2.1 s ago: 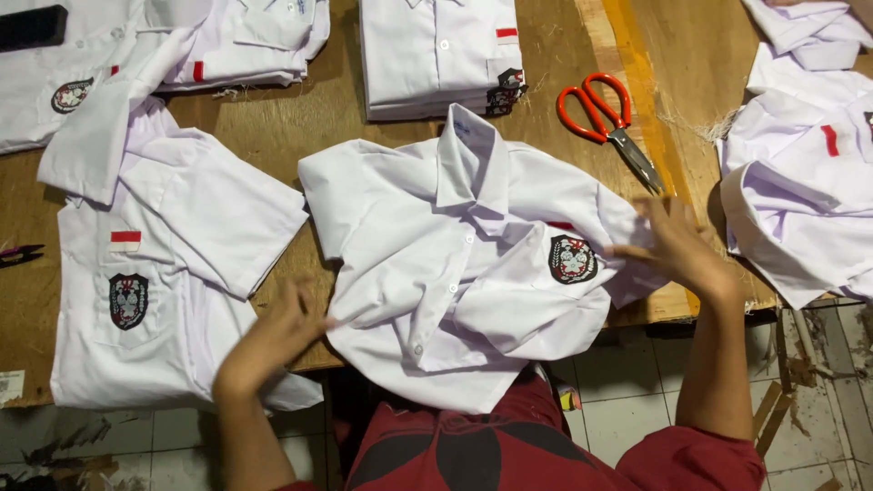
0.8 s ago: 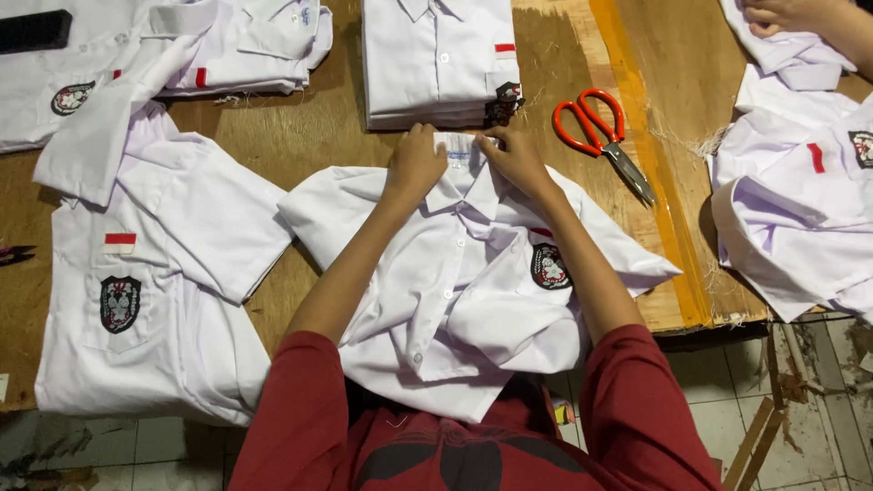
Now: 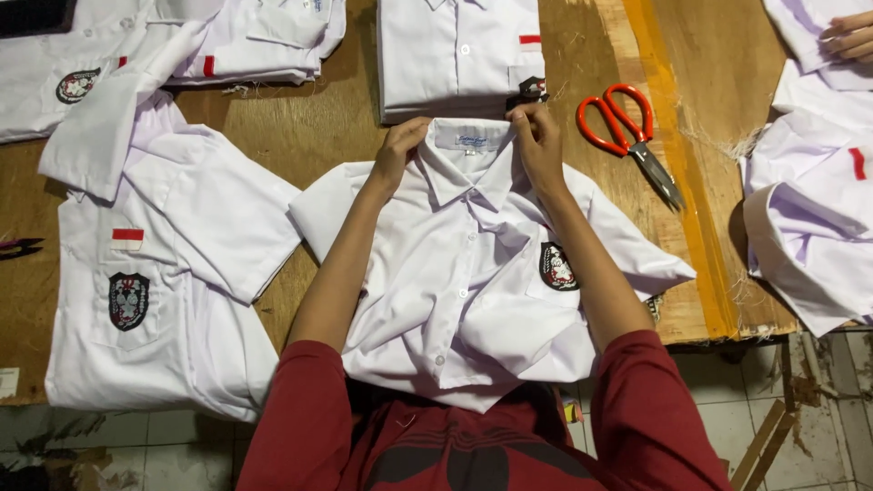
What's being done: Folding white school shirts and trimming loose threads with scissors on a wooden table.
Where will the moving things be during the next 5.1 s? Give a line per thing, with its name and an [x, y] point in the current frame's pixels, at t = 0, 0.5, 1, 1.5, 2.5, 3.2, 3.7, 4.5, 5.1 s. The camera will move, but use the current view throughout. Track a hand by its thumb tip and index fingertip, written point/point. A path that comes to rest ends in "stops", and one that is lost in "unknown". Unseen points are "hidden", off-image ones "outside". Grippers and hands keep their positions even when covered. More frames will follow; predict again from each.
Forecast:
left hand: [427, 124]/[447, 122] [431, 125]/[435, 147] [423, 125]/[435, 114] [436, 132]/[436, 135] [460, 134]/[456, 126] [432, 130]/[441, 124] [428, 127]/[436, 134] [424, 114]/[438, 130] [434, 118]/[424, 128]
right hand: [517, 110]/[508, 112] [458, 141]/[453, 137] [446, 115]/[456, 119] [437, 161]/[444, 155] [472, 140]/[478, 136] [483, 132]/[477, 125] [510, 148]/[503, 142] [496, 131]/[494, 125] [529, 164]/[532, 162]

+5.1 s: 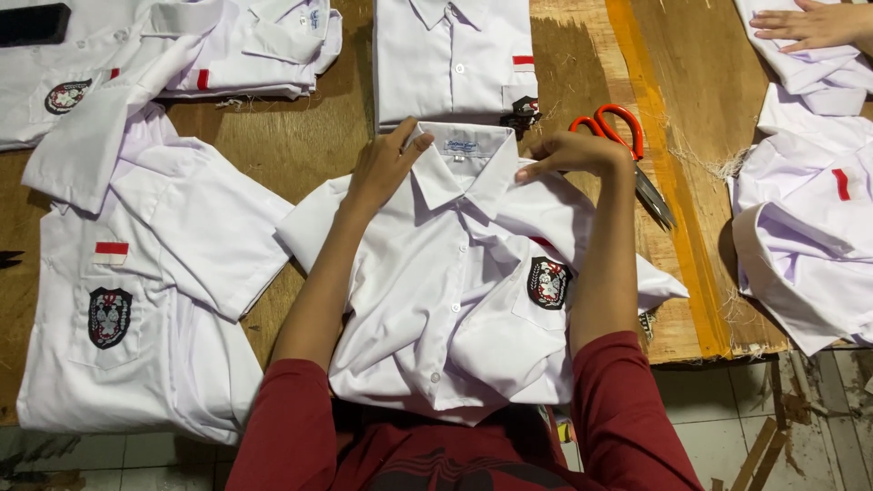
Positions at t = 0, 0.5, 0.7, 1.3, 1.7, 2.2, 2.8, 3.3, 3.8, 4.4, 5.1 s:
white school shirt: [464, 276] [455, 268] [456, 268] [456, 257] [459, 262] [459, 263] [456, 261] [459, 257] stops
left hand: [430, 131]/[419, 142] [402, 124]/[389, 121] [401, 127]/[388, 128] [381, 121]/[371, 122] [377, 114]/[372, 107] [490, 143]/[472, 152] [479, 150]/[451, 166] [462, 146]/[439, 167] [458, 134]/[432, 162] [443, 130]/[424, 158] [442, 126]/[427, 151]
right hand: [525, 178]/[527, 177] [547, 183]/[552, 175] [572, 179]/[575, 175] [638, 117]/[634, 115] [609, 137]/[602, 129] [593, 185]/[596, 174] [662, 180]/[677, 228] [698, 144]/[692, 152] [724, 157]/[715, 164] [676, 190]/[662, 193] [705, 161]/[708, 147]

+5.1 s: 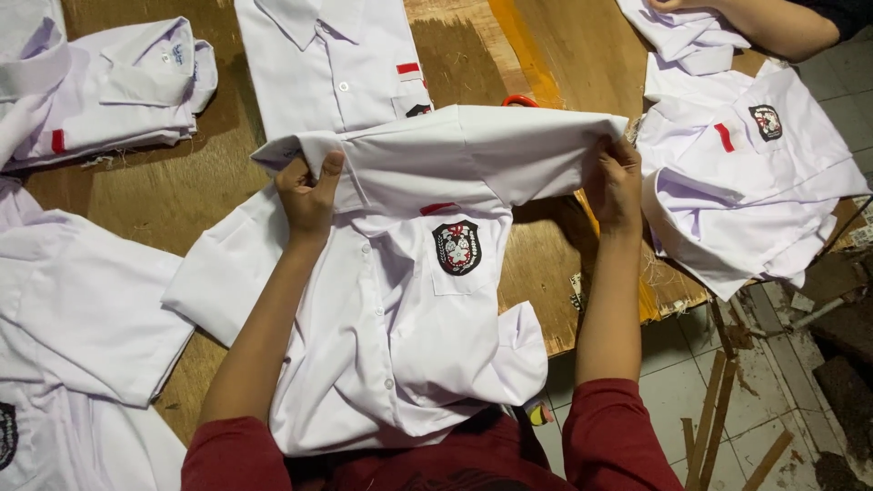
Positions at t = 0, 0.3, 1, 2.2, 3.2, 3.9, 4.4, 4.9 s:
white school shirt: [385, 278] [384, 278] [386, 282] [371, 255] [385, 267] [387, 275] [389, 275] [393, 265]
left hand: [336, 153]/[328, 181] [348, 145]/[325, 139] [292, 194]/[269, 187] [155, 318]/[145, 308] [258, 410]/[188, 347] [241, 468]/[211, 414] [235, 284]/[222, 292] [248, 246]/[238, 255]
right hand: [600, 142]/[600, 129] [586, 130]/[588, 110] [502, 246]/[504, 273] unknown

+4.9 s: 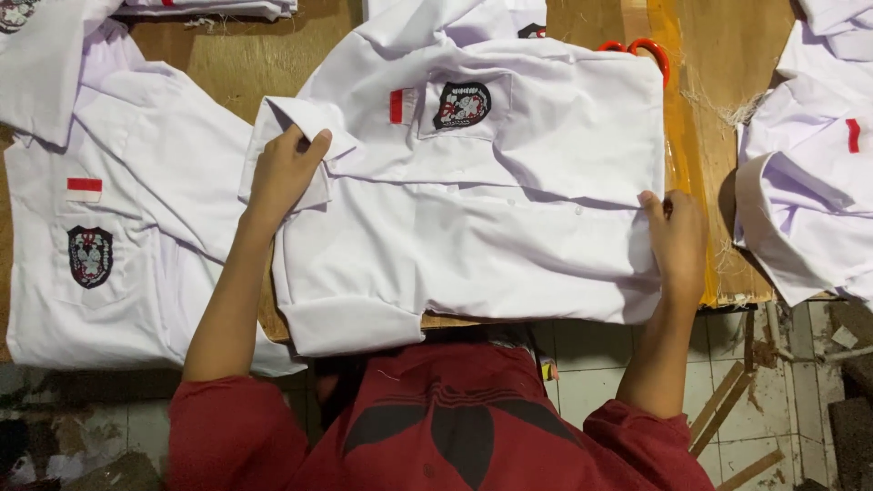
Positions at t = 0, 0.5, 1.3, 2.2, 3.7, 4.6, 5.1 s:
white school shirt: [464, 188] [477, 167] [491, 183] [490, 182] [473, 181] [477, 179] [482, 175]
left hand: [332, 135]/[317, 144] [309, 121]/[302, 135] [309, 150]/[286, 170] [337, 64]/[315, 65] [404, 178]/[398, 136] [401, 177]/[407, 140] [450, 180]/[458, 142]
right hand: [643, 193]/[657, 212] [681, 139]/[690, 152] [696, 154]/[699, 173] [672, 196]/[691, 200] [472, 170]/[476, 165] [496, 164]/[488, 152] [662, 177]/[684, 181]

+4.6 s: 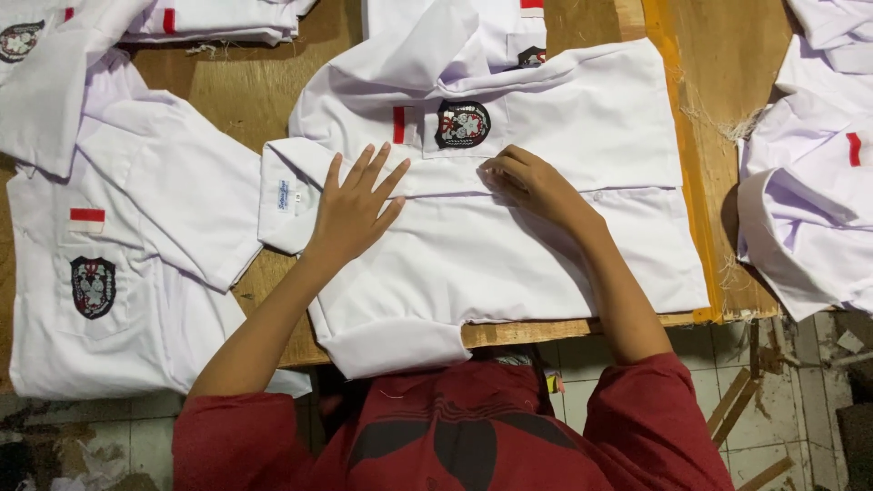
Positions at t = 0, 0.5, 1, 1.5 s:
white school shirt: [477, 198] [483, 194] [461, 198] [458, 200]
left hand: [401, 198]/[407, 161] [451, 200]/[458, 161] [634, 179]/[601, 142] [581, 159]/[575, 157]
right hand: [497, 183]/[488, 171] [662, 191]/[685, 194] [571, 229]/[566, 221] [636, 167]/[657, 175]

